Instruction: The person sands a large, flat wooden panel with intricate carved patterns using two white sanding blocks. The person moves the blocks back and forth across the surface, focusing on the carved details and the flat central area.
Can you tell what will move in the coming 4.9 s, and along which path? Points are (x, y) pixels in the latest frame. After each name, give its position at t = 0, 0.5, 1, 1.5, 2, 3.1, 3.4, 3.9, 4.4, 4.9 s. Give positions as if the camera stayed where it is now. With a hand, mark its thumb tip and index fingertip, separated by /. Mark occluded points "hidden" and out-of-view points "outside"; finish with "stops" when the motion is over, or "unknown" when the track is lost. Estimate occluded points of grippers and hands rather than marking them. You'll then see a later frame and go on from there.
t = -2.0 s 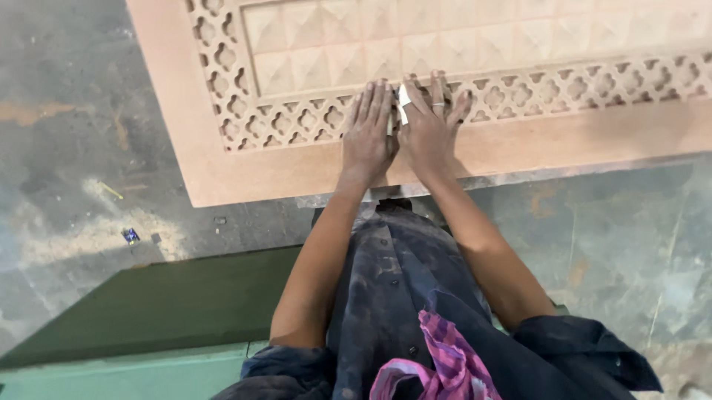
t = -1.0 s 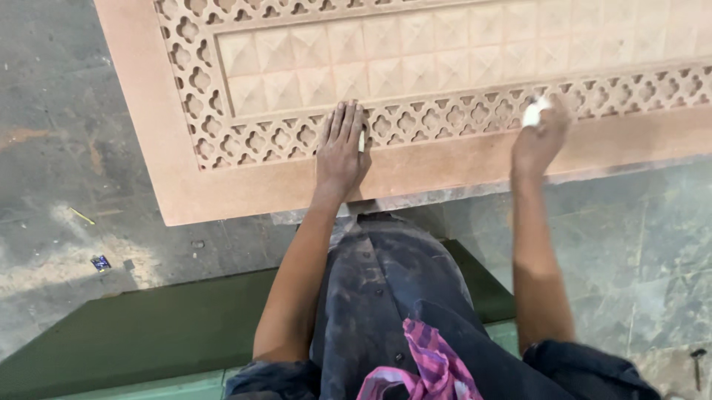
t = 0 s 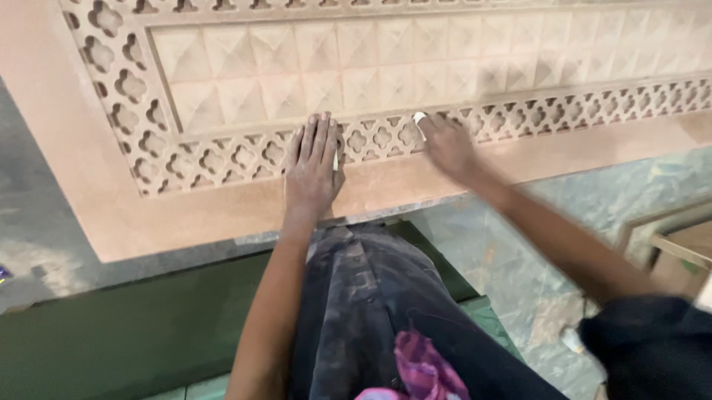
small folded sandpaper piece: (423, 116) (422, 123) (424, 118) (428, 123) (399, 123) (396, 119) (395, 121) (396, 121) (396, 119) (406, 111)
right hand: (425, 133)/(420, 121) (432, 140)/(422, 126) (432, 122)/(425, 120) (444, 131)/(433, 125) (405, 139)/(401, 124) (390, 129)/(393, 121) (407, 137)/(398, 123) (399, 136)/(395, 124) (395, 132)/(398, 122) (405, 111)/(401, 123)

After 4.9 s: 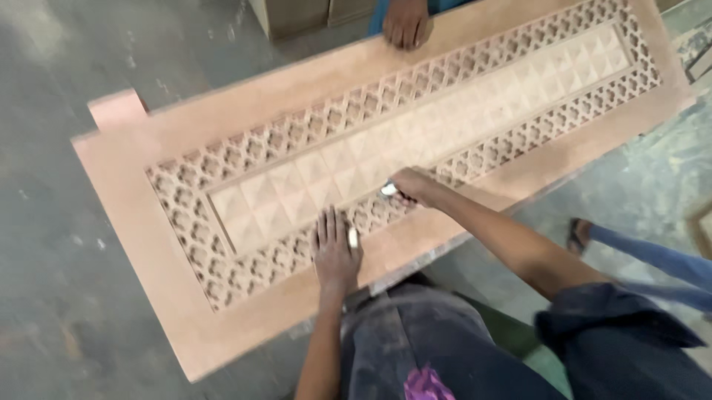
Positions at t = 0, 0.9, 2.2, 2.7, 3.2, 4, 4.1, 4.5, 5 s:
small folded sandpaper piece: (388, 186) (456, 233) (413, 236) (409, 212) (462, 214) (471, 224) (471, 221) (466, 214) (453, 208)
left hand: (355, 236)/(338, 211) (453, 232)/(451, 220) (411, 247)/(415, 242) (404, 216)/(410, 212) (453, 218)/(455, 220) (460, 230)/(462, 221) (462, 227)/(464, 219) (464, 216)/(464, 206) (449, 214)/(449, 200)
right hand: (387, 186)/(388, 195) (458, 240)/(456, 221) (419, 235)/(411, 229) (413, 209)/(411, 210) (469, 210)/(465, 211) (482, 221)/(482, 220) (481, 220)/(482, 218) (473, 213)/(473, 211) (463, 204)/(464, 203)

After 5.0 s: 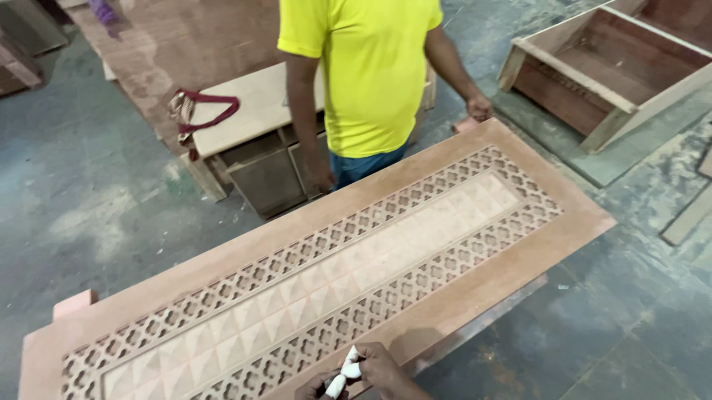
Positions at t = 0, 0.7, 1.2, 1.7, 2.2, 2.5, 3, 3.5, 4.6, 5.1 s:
small folded sandpaper piece: (344, 372) (265, 365) (273, 364) hidden hidden hidden (267, 369) (241, 379) hidden (293, 348)
left hand: (343, 379)/(345, 362) (264, 378)/(262, 363) (278, 373)/(273, 364) (280, 372)/(275, 366) (276, 371)/(276, 366) (270, 377)/(275, 364) (267, 374)/(271, 372) (240, 382)/(241, 372) (260, 383)/(257, 385) (292, 356)/(290, 341)
right hand: (352, 366)/(350, 366) (324, 332)/(321, 335) (316, 324)/(318, 329) (305, 339)/(305, 333) (301, 338)/(303, 330) (299, 340)/(303, 334) (301, 341)/(305, 334) (302, 340)/(306, 335) (301, 338)/(304, 334) (320, 321)/(319, 316)

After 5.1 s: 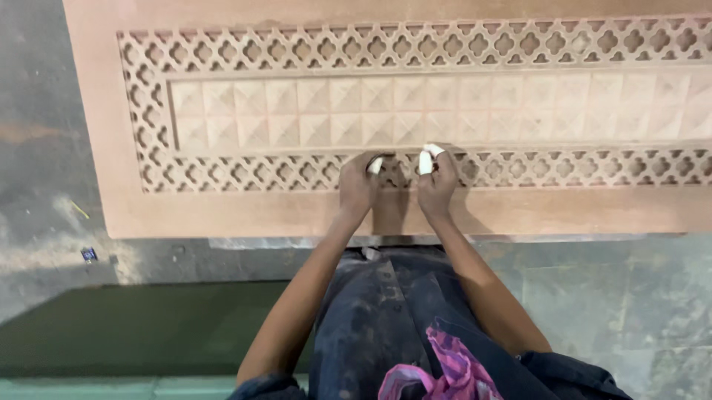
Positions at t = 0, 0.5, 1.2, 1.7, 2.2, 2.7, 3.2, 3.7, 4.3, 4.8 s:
small folded sandpaper piece: (376, 161) (388, 159) (386, 159) hidden hidden hidden (351, 140) (403, 154) (408, 159) hidden
left hand: (372, 168)/(376, 152) (396, 174)/(387, 166) (386, 165)/(382, 162) (391, 167)/(385, 162) (388, 164)/(381, 154) (377, 169)/(382, 167) (360, 147)/(366, 141) (406, 163)/(403, 155) (414, 167)/(408, 161) (414, 167)/(404, 161)
right hand: (423, 153)/(424, 146) (463, 152)/(467, 146) (460, 157)/(463, 148) (425, 161)/(417, 138) (418, 154)/(417, 136) (418, 156)/(418, 137) (424, 155)/(422, 137) (443, 147)/(445, 132) (435, 144)/(445, 129) (435, 147)/(446, 131)

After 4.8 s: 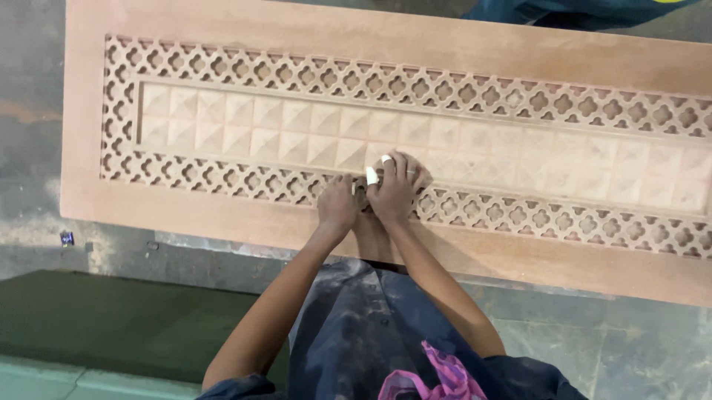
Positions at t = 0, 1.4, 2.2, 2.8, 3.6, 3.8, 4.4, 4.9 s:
small folded sandpaper piece: hidden hidden (339, 206) (373, 213) (364, 194) (364, 181) (371, 198) (376, 182)
left hand: (357, 190)/(349, 183) (348, 191)/(356, 181) (339, 215)/(344, 203) (361, 221)/(363, 209) (360, 187)/(362, 181) (363, 178)/(365, 177) (366, 188)/(371, 186) (373, 175)/(378, 170)
right hand: (372, 173)/(383, 159) (370, 173)/(385, 156) (374, 179)/(379, 165) (382, 213)/(379, 208) (370, 201)/(363, 189) (369, 193)/(362, 185) (369, 202)/(366, 195) (378, 184)/(375, 172)

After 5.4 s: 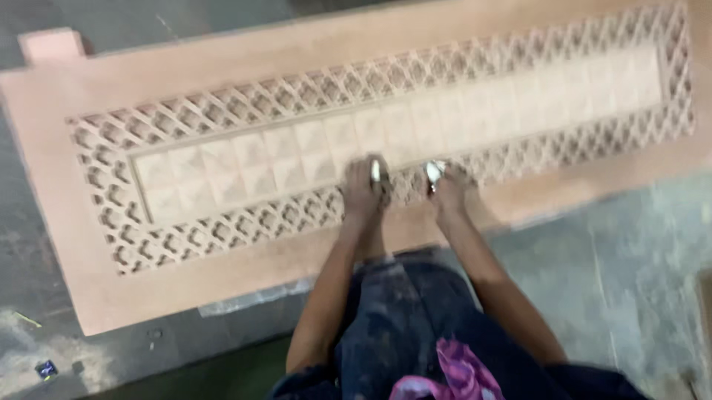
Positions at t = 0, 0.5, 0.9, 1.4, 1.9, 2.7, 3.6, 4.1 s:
small folded sandpaper piece: (433, 171) (411, 177) (402, 177) (404, 179) (406, 180) (430, 169) hidden hidden
left hand: (381, 177)/(373, 154) (381, 172)/(374, 155) (383, 170)/(376, 155) (386, 168)/(380, 153) (384, 179)/(374, 158) (385, 171)/(375, 151) (395, 164)/(384, 143) (404, 173)/(394, 163)
right hand: (433, 171)/(430, 167) (413, 182)/(409, 173) (401, 186)/(403, 184) (412, 182)/(410, 179) (423, 196)/(416, 188) (424, 173)/(429, 169) (405, 135)/(412, 133) unknown

